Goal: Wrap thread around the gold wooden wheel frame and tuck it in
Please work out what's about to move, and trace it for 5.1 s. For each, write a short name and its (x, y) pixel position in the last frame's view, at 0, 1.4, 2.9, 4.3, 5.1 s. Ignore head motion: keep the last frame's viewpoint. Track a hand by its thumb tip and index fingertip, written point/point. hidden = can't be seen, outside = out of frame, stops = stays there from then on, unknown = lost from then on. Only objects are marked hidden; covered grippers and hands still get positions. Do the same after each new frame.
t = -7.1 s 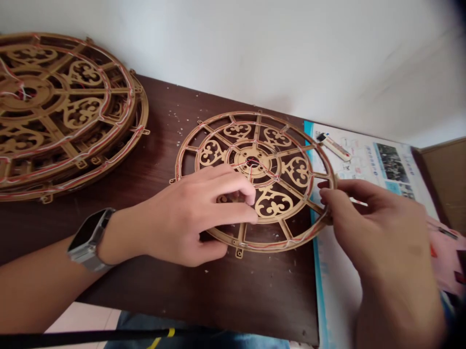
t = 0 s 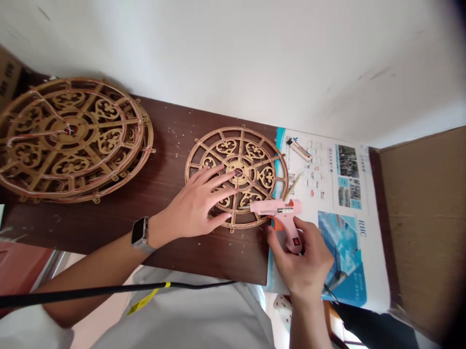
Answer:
pink hot glue gun: (282, 213) (282, 219) (284, 220) (284, 219) (322, 230)
left hand: (228, 210)/(238, 192) (229, 209)/(237, 193) (229, 209)/(238, 192) (230, 210)/(232, 199) (224, 214)/(227, 215)
right hand: (272, 225)/(287, 222) (283, 233)/(290, 229) (275, 230)/(290, 229) (275, 231)/(292, 228) (315, 239)/(311, 236)

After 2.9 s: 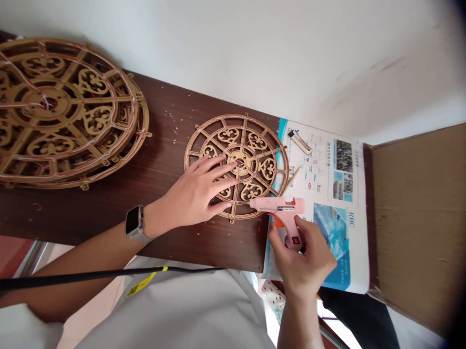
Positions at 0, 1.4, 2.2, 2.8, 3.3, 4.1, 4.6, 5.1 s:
gold wooden wheel frame: (237, 165) (237, 165) (243, 160) (247, 151) (245, 149) (267, 149) (262, 149) (255, 149)
pink hot glue gun: (283, 210) (283, 210) (318, 219) (350, 204) (352, 205) stops
left hand: (229, 199)/(238, 182) (229, 200)/(232, 189) (224, 204)/(227, 205) (230, 204)/(231, 203) (227, 202)/(231, 198) (221, 185)/(239, 189) (212, 184)/(239, 191) (216, 187)/(235, 189)
right hand: (274, 220)/(288, 219) (274, 221)/(290, 219) (313, 229)/(307, 225) (339, 208)/(351, 214) (297, 180)/(292, 171) (300, 183)/(291, 175) (296, 179)/(288, 180) (312, 169)/(310, 169)

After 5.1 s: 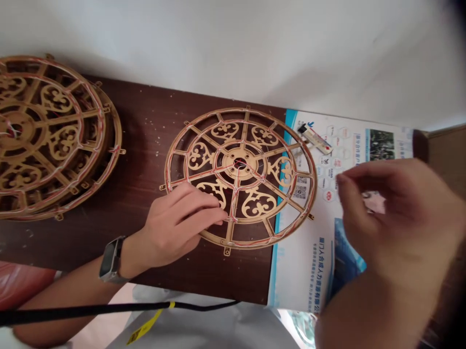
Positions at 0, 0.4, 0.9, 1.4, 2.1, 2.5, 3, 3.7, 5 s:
gold wooden wheel frame: (240, 170) (228, 161) (219, 161) (223, 163) stops
thin wooden stick: hidden hidden hidden (301, 227) (259, 221) (262, 222) (272, 220) (268, 218) (245, 220)
left hand: (204, 209)/(224, 214) (198, 202)/(210, 206) (202, 204)/(210, 207) (202, 206)/(223, 207) (205, 210)/(226, 209) (207, 209)/(232, 211) (210, 210)/(232, 214) (199, 207)/(226, 206) (203, 208)/(227, 212)
right hand: (333, 181)/(330, 181) (314, 169)/(307, 148) (326, 164)/(319, 162) (303, 224)/(290, 219) (255, 220)/(247, 221) (257, 222)/(247, 223) (269, 217)/(259, 215) (265, 214)/(256, 214) (248, 236)/(241, 234)

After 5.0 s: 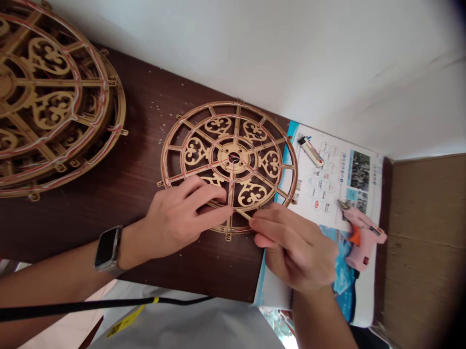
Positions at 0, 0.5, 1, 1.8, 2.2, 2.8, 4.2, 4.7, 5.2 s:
thin wooden stick: (249, 218) (271, 219) (266, 219) (239, 220) (276, 224) (270, 223) (288, 227) (284, 228) (329, 238)
right hand: (254, 233)/(247, 231) (271, 223)/(265, 221) (270, 221)/(260, 218) (242, 237)/(237, 245) (271, 229)/(262, 221) (264, 224)/(259, 219) (295, 238)/(275, 223) (277, 226)/(269, 226) (368, 237)/(329, 237)

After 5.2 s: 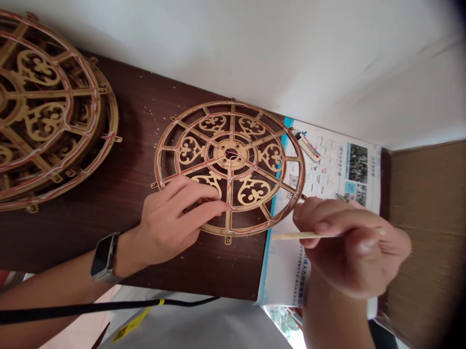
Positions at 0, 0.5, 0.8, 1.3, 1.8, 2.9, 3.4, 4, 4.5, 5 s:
thin wooden stick: (324, 235) (314, 218) (301, 209) (269, 229) (259, 233) (252, 232) (252, 238) (239, 244) stops
left hand: (196, 201)/(224, 206) (207, 216)/(218, 223) (213, 229)/(217, 229) (232, 247)/(238, 215) (219, 220)/(234, 220) (213, 211)/(222, 217) (215, 214)/(219, 217) (210, 212)/(212, 219) stops
right hand: (361, 232)/(324, 233) (329, 197)/(310, 212) (315, 196)/(302, 204) (273, 229)/(260, 226) (257, 236)/(253, 220) (251, 232)/(242, 227) (252, 236)/(244, 235) (241, 245)/(235, 241) stops

